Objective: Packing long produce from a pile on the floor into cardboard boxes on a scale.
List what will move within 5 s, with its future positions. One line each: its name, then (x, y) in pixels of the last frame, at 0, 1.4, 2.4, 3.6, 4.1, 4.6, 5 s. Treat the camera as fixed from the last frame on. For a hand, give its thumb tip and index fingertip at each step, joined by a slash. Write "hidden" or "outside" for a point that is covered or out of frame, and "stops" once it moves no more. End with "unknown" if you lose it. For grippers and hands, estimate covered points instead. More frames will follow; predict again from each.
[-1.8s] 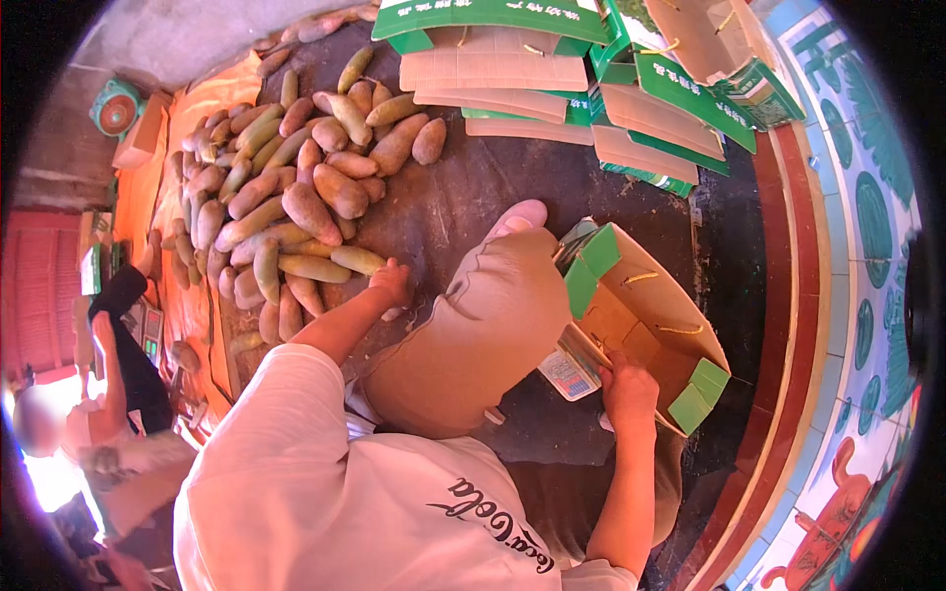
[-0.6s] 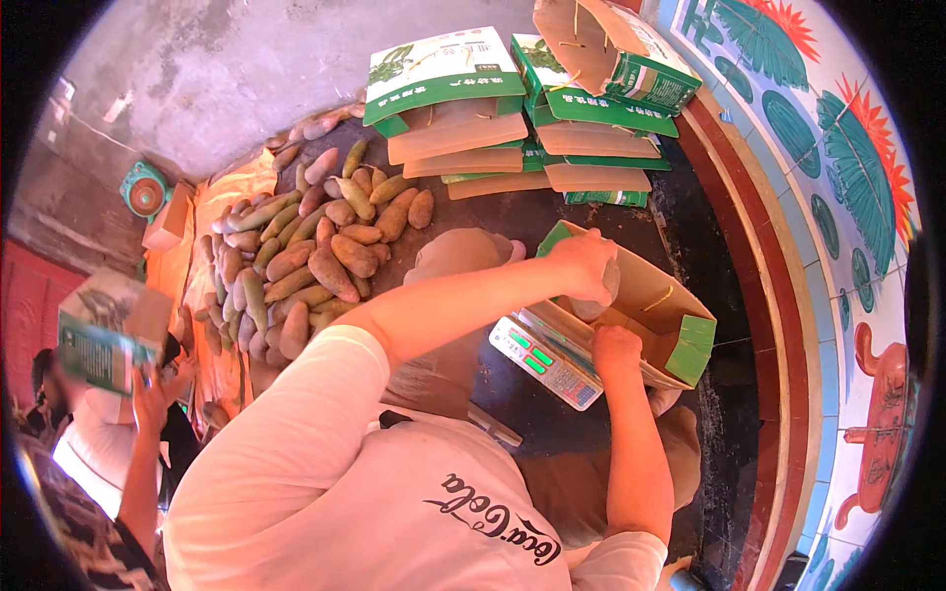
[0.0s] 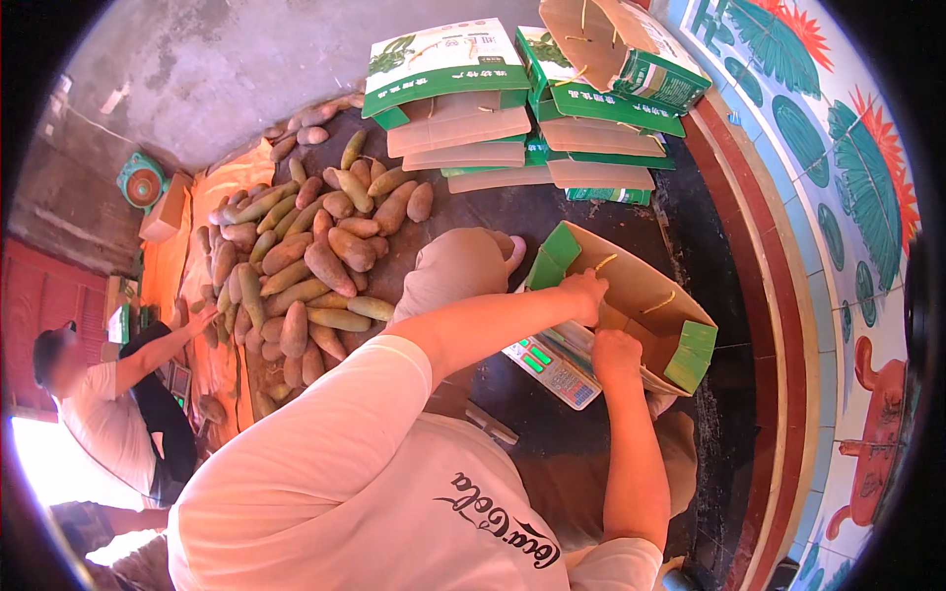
short yellow-green radish: (371, 307) (371, 307) (373, 311) (432, 183) (594, 280) (612, 316) (612, 316)
left hand: (596, 329)/(601, 290) (413, 340)/(407, 340) (402, 333)/(399, 335) (416, 189)/(420, 189) (615, 262)/(611, 262) (590, 232)/(600, 231) (420, 224)/(428, 229)
right hand: (604, 343)/(603, 344) (617, 362)/(626, 360) (610, 357)/(621, 353) (589, 349)/(601, 346) (601, 340)/(606, 343) stops

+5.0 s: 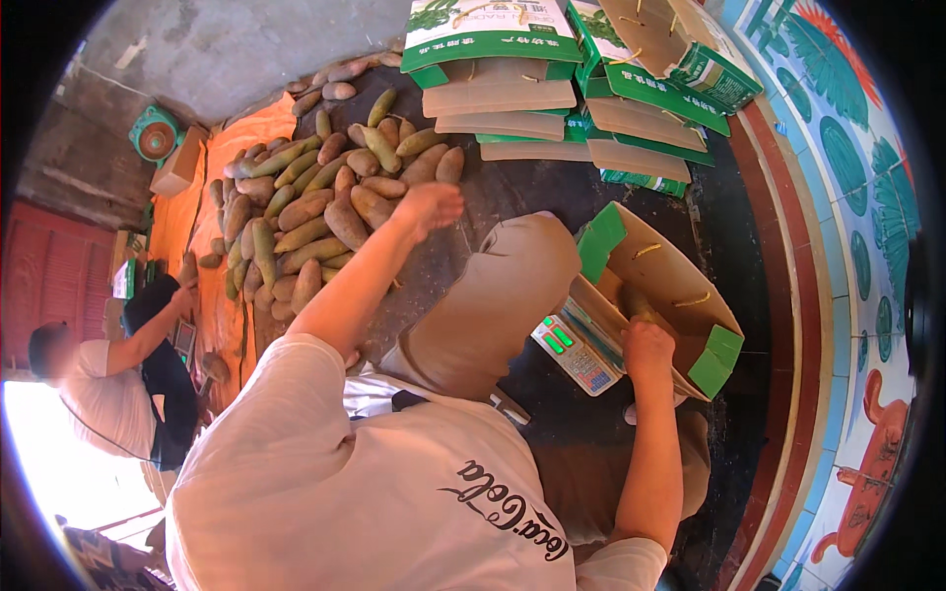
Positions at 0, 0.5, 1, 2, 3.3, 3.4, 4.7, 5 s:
long yellow-green radish: (360, 279) (360, 279) (360, 279) hidden (349, 288) (340, 283) hidden hidden
left hand: (454, 188)/(460, 194) (405, 304)/(402, 306) (390, 312)/(392, 305) (393, 311)/(392, 302) (374, 314)/(382, 301) (374, 311)/(381, 297) (414, 236)/(410, 220) (411, 223)/(407, 209)
right hand: (628, 333)/(638, 335) (631, 337)/(638, 338) (635, 346)/(645, 341) (626, 343)/(633, 341) (631, 355)/(634, 347) (632, 352)/(632, 344) (613, 341)/(612, 336) (614, 339)/(612, 334)

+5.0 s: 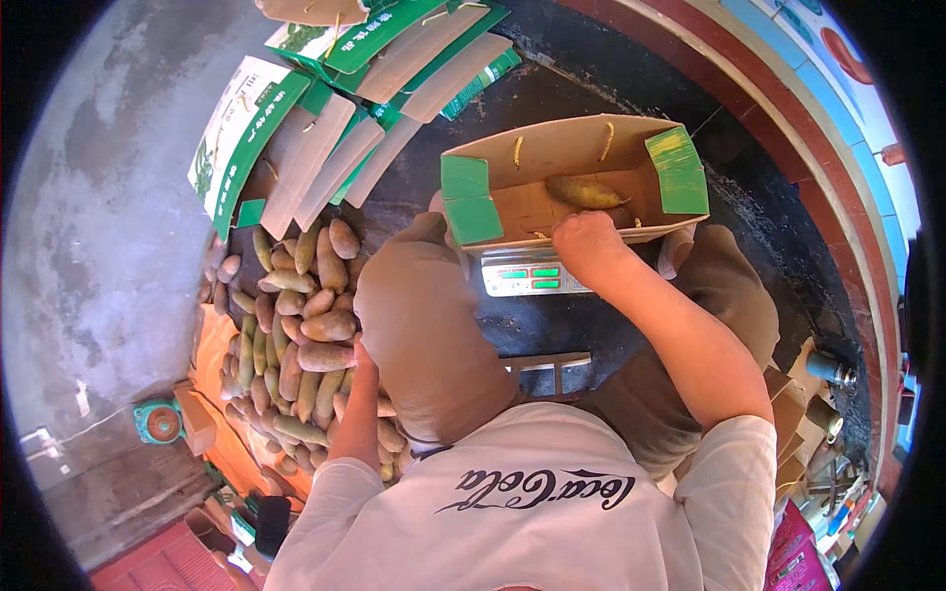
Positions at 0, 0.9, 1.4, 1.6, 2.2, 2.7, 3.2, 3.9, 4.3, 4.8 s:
long yellow-green radish: hidden (459, 169) (592, 189) stops
plump pale brown radish: hidden hidden hidden hidden hidden (386, 376) (466, 125) stops
thick green radish: hidden hidden hidden hidden hidden hidden (358, 364) (416, 319) (421, 323) (406, 302)
left hand: (360, 313)/(347, 305) (448, 178)/(429, 139) (494, 176)/(493, 137) (387, 179)/(384, 156) (395, 330)/(390, 333) (421, 386)/(413, 384) (412, 383)/(405, 367) (446, 355)/(424, 343) (450, 342)/(435, 344) (446, 307)/(443, 312)
right hand: (575, 248)/(571, 244) (562, 253)/(556, 242) (562, 250)/(557, 244) (567, 248)/(561, 243) (577, 237)/(574, 235) (578, 234)/(557, 220) (581, 232)/(551, 220) (584, 238)/(566, 226) (583, 250)/(584, 242) (585, 252)/(580, 244)

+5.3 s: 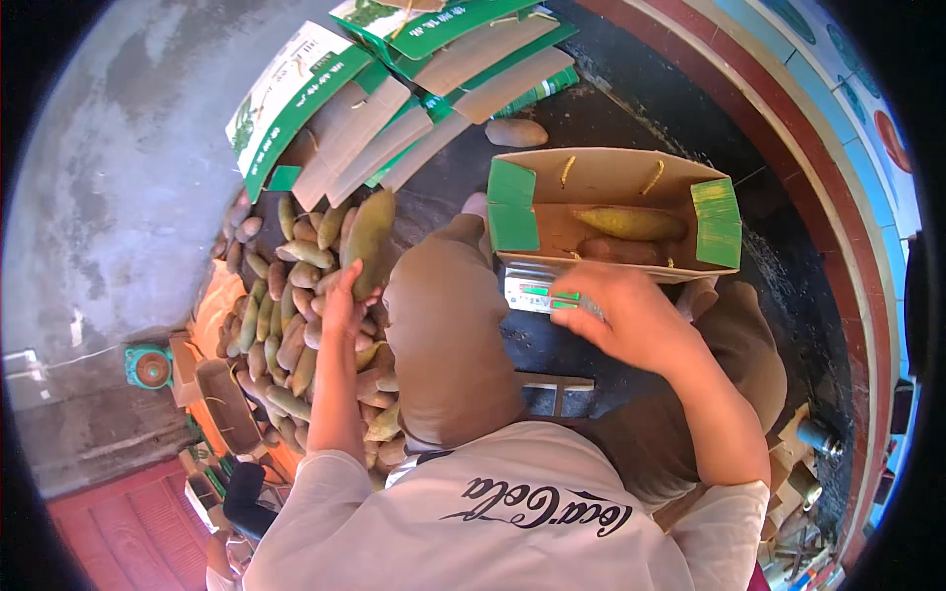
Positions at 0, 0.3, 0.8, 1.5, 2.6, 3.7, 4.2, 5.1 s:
thick green radish: (368, 241) (402, 178) (534, 206) (546, 227) (591, 229) stops
stubby brown radish: hidden hidden hidden hidden hidden (450, 280) (415, 271) (551, 216)
left hand: (362, 264)/(373, 265) (370, 212)/(368, 203) (538, 211)/(514, 177) (548, 234)/(548, 201) (424, 261)/(421, 253) (488, 243)/(485, 238) (424, 271)/(430, 261) (502, 152)/(498, 118)
right hand: (576, 317)/(574, 295) (617, 524)/(592, 490) outside outside (633, 462)/(611, 443) (582, 328)/(575, 318) (584, 321)/(579, 308) (613, 270)/(622, 258)

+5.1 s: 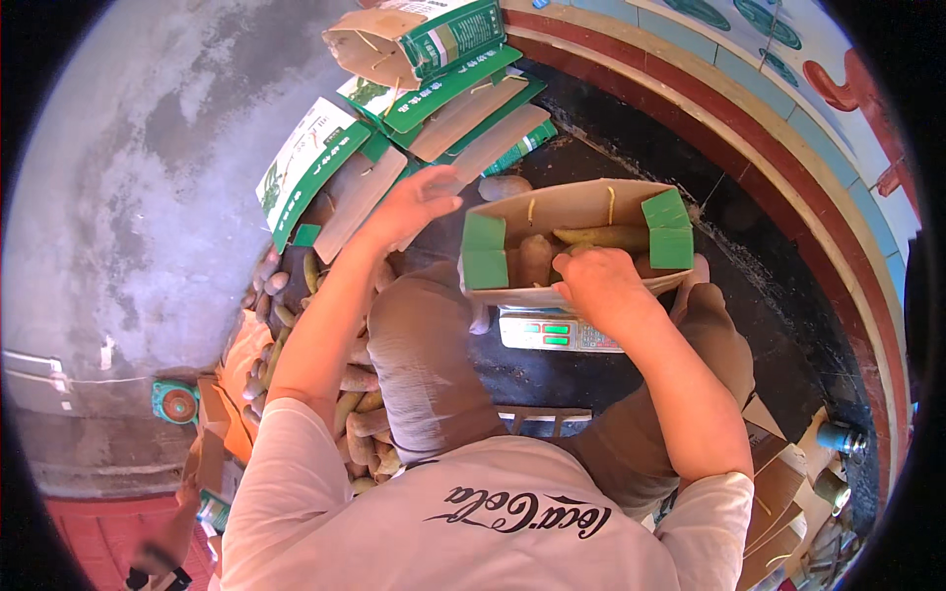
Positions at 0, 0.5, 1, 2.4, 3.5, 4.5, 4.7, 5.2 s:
plump pale brown radish: (504, 188) (504, 188) (506, 191) (494, 204) (576, 277) stops
green radish with long root: hidden hidden hidden hidden hidden (414, 424) (416, 424) (371, 314)
left hand: (461, 202)/(460, 176) (453, 219)/(450, 211) (496, 211)/(509, 188) (493, 232)/(485, 167) (419, 384)/(417, 375) (449, 427)/(449, 413) (447, 423)/(447, 407) (396, 325)/(369, 309)
right hand: (565, 288)/(572, 277) (574, 319)/(577, 301) (605, 305)/(601, 270) (605, 273)/(614, 260) (710, 151)/(676, 188) (582, 224)/(584, 238) (587, 231)/(587, 240) (564, 295)/(574, 285)

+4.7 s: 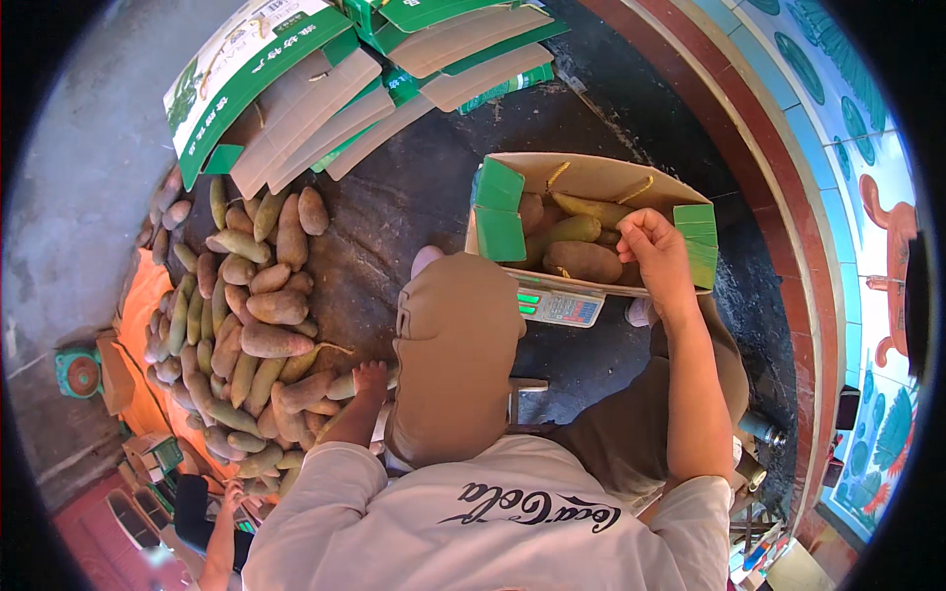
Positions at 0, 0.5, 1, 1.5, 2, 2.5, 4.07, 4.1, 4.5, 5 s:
green radish with long root: (346, 386) (306, 271) (524, 181) (581, 207) (598, 228) (567, 200) stops
small green radish: hidden hidden hidden hidden hidden (351, 431) (357, 410) (357, 411) (352, 425) (355, 408)
left hand: (381, 384)/(379, 365) (341, 287)/(304, 265) (537, 188)/(506, 141) (585, 198)/(578, 187) (519, 167)/(507, 145) (351, 284)/(350, 278) (366, 423)/(354, 407) (365, 424)/(352, 409) (376, 443)/(351, 432) (382, 424)/(354, 409)
right hand: (627, 225)/(626, 234) (580, 285)/(588, 274) (599, 258)/(614, 200) (590, 260)/(606, 189) (610, 235)/(602, 217) (568, 271)/(576, 262) (576, 282)/(585, 272) (576, 282)/(584, 271) (575, 281)/(581, 268) (569, 281)/(574, 266)

